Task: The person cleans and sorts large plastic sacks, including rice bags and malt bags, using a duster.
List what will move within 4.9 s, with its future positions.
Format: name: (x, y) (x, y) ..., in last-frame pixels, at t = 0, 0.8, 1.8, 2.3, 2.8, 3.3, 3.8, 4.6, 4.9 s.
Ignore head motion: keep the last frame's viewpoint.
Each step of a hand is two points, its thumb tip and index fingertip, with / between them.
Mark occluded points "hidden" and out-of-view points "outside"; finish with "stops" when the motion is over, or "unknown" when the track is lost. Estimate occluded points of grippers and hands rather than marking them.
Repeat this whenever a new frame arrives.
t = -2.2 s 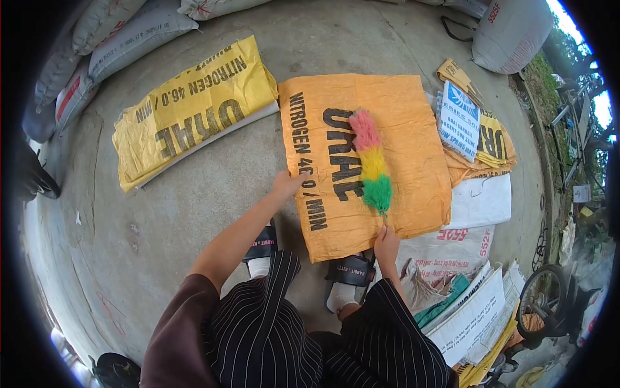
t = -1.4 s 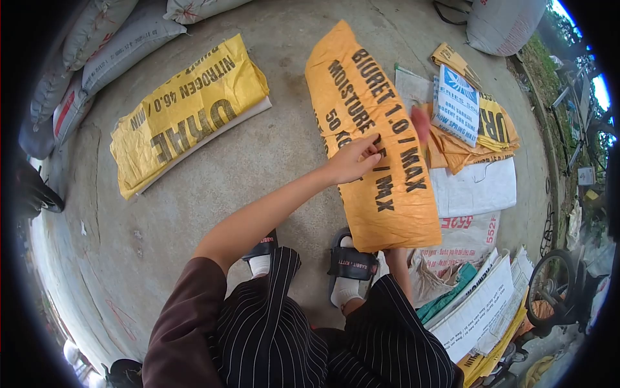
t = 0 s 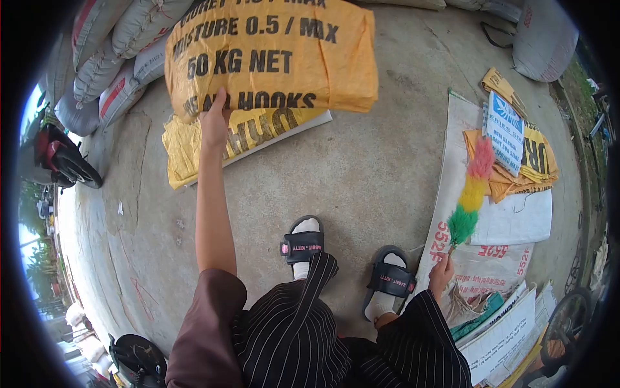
multicolored feather duster: (473, 193) (521, 213) hidden (324, 188) (423, 148) (607, 181) (577, 275) (520, 274) (526, 274)
orange printed urea sack: (271, 58) (261, 105) (239, 106) stops
orange urea sack with handwriting: (504, 182) (504, 182) (555, 263) (448, 216) (455, 221) (458, 199) (436, 215) (411, 209) (412, 198)
left hand: (219, 88)/(225, 81) (244, 129)/(252, 133) (381, 184)/(389, 191) (379, 215)/(374, 217) (398, 225)/(404, 229) (334, 171)/(338, 171) (271, 217)/(272, 212) (271, 155)/(283, 158) (256, 131)/(265, 138)
right hand: (447, 255)/(439, 255) (474, 249)/(467, 254) (582, 199)/(582, 209) (364, 266)/(380, 248) (405, 232)/(413, 239) (561, 269)/(567, 255) (560, 313)/(558, 310) (493, 302)/(499, 305) (503, 307)/(503, 309)

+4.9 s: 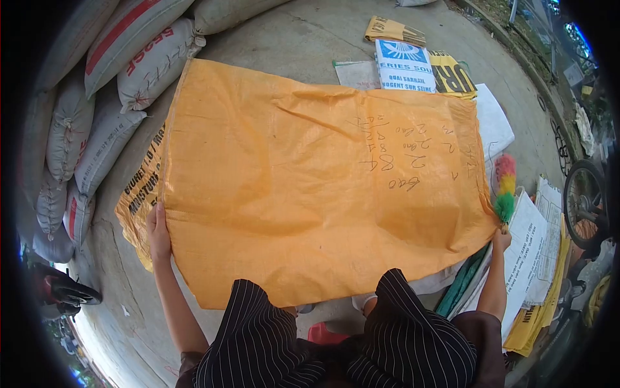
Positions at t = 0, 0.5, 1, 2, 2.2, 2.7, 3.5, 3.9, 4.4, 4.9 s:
multicolored feather duster: (506, 186) (596, 201) hidden (419, 184) (487, 169) (400, 157) (486, 150) (285, 183) (247, 191) (463, 127)
orange urea sack with handwriting: (329, 184) (314, 109) (301, 95) (331, 157) (330, 169) (330, 170) (333, 175) (340, 177) (337, 179) (316, 183)
left hand: (158, 205)/(170, 205) (130, 69)/(141, 68) (120, 148)/(134, 143) (214, 236)/(227, 239) (205, 241)/(214, 245) (205, 246)/(207, 255) (214, 232)/(215, 233) (217, 217)/(227, 225) (211, 221)/(220, 225) (190, 235)/(198, 239)
right hand: (499, 230)/(501, 231) (584, 185)/(583, 195) (576, 143)/(577, 154) (444, 230)/(445, 233) (471, 218)/(470, 221) (432, 205)/(435, 208) (464, 209)/(461, 211) (340, 209)/(346, 211) (319, 208)/(325, 209) (452, 172)/(450, 181)

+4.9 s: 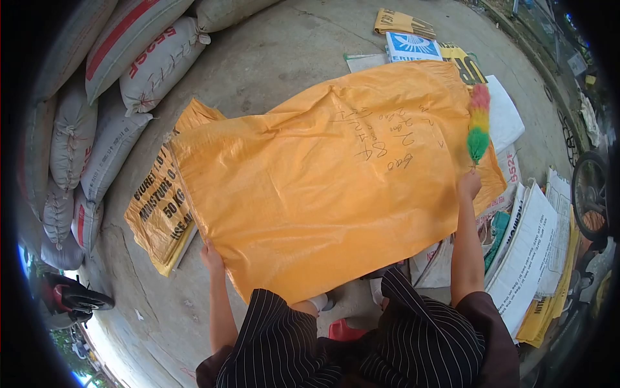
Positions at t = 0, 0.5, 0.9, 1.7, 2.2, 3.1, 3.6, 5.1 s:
multicolored feather duster: (480, 121) (430, 124) (453, 113) (472, 121) (492, 146) (318, 88) (506, 63) (353, 195)
orange urea sack with handwriting: (334, 179) (326, 184) (324, 185) (317, 189) (312, 187) hidden (131, 246) (335, 159)
left hand: (207, 239)/(215, 242) (191, 243)/(197, 247) (185, 252)/(187, 253) (179, 183)/(174, 186) (160, 183)/(162, 184) unknown
right hand: (469, 167)/(467, 175) (463, 174)/(465, 180) (467, 173)/(464, 179) (467, 180)/(470, 188) (467, 182)/(470, 187) (441, 158)/(434, 166) (499, 141)/(484, 145) (412, 220)/(419, 221)

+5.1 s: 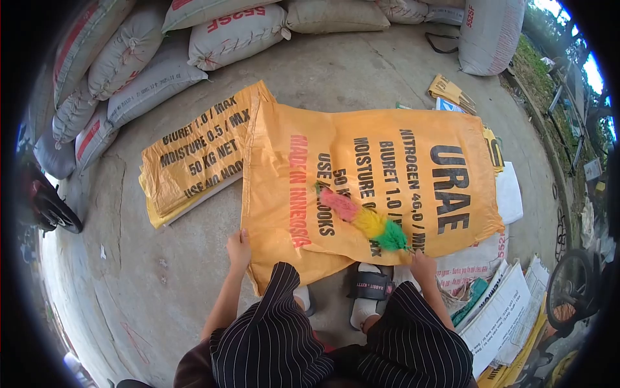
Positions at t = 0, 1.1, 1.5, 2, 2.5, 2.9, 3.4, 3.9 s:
multicolored feather duster: (367, 221) (405, 174) (308, 230) (411, 151) (480, 160) (325, 268) (500, 226) (483, 225)
orange urea sack with handwriting: (368, 184) (368, 192) (366, 193) (345, 196) (333, 204) (337, 199) (343, 201) (346, 199)
left hand: (244, 230)/(244, 238) (244, 187)/(243, 195) (236, 193)/(234, 194) (207, 190)/(203, 193) (183, 225)/(182, 227) (192, 240)/(196, 245) (194, 236)/(202, 245) (191, 224)/(196, 230)
right hand: (410, 257)/(415, 260) (417, 225)/(418, 233) (377, 249)/(382, 253) (429, 211)/(431, 218) (469, 204)/(466, 210) (393, 276)/(397, 277) (476, 277)/(472, 280) (462, 277)/(458, 281)

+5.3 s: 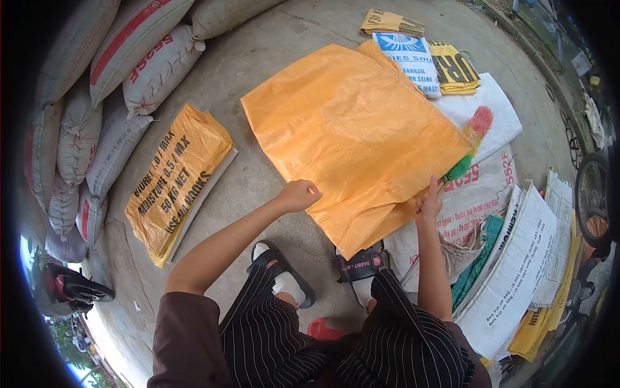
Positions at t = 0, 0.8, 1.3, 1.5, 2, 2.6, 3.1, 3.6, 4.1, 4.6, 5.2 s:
multicolored feather duster: (473, 144) (498, 155) (520, 117) (338, 96) (306, 140) (466, 137) (456, 60) (383, 56) (333, 121) (311, 168) (431, 93)
orange urea sack with handwriting: (354, 141) (373, 152) (366, 150) (363, 160) (359, 157) (362, 157) (332, 156) (322, 157) (335, 157) (306, 164) (314, 160)
left hand: (322, 196)/(314, 193) (333, 235)/(330, 236) (335, 242)/(335, 239) (330, 241)/(331, 238) (323, 245)/(322, 241) (292, 153)/(279, 150) (258, 177)/(258, 180) (254, 182)/(251, 184) (247, 142)/(243, 145) (214, 148)/(219, 143) (275, 97)/(269, 100)
right hand: (436, 178)/(429, 180) (461, 212)/(461, 213) (480, 190)/(478, 193) (391, 172)/(392, 177) (355, 177)/(362, 183) (457, 186)/(468, 189) (451, 147)/(457, 150) (411, 107)/(419, 104) (383, 170)/(389, 176) (368, 201)/(376, 205) (448, 182)/(419, 182)

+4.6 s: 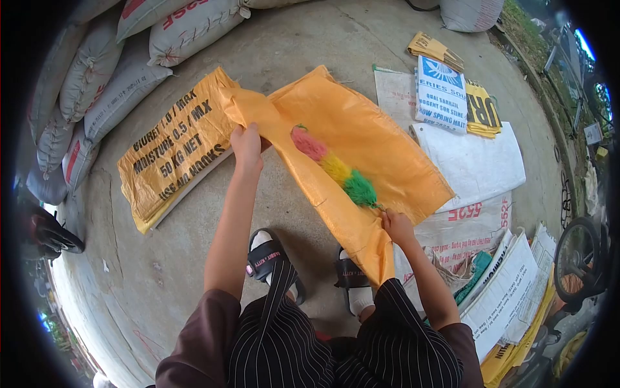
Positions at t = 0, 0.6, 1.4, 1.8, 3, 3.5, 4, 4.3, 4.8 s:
multicolored feather duster: (335, 168) (475, 134) (455, 144) (382, 188) (449, 104) (406, 135) (399, 173) (433, 183) (442, 141)
orange urea sack with handwriting: (344, 165) (349, 163) (344, 156) (336, 159) (313, 126) (134, 127) (161, 132) (172, 135) (174, 137)
left hand: (252, 121)/(257, 117) (326, 89)/(315, 89) (320, 160)/(315, 161) (316, 171)/(313, 170) (310, 125)/(314, 124) (137, 149)/(138, 149) (158, 166)/(158, 158) (168, 169)/(175, 164) (239, 184)/(232, 178)
right hand: (384, 214)/(389, 219) (467, 215)/(443, 208) (432, 224)/(435, 217) (403, 248)/(403, 253) (440, 200)/(432, 208) (419, 227)/(415, 242) (405, 250)/(401, 261) (423, 253)/(421, 262) (441, 207)/(450, 198)

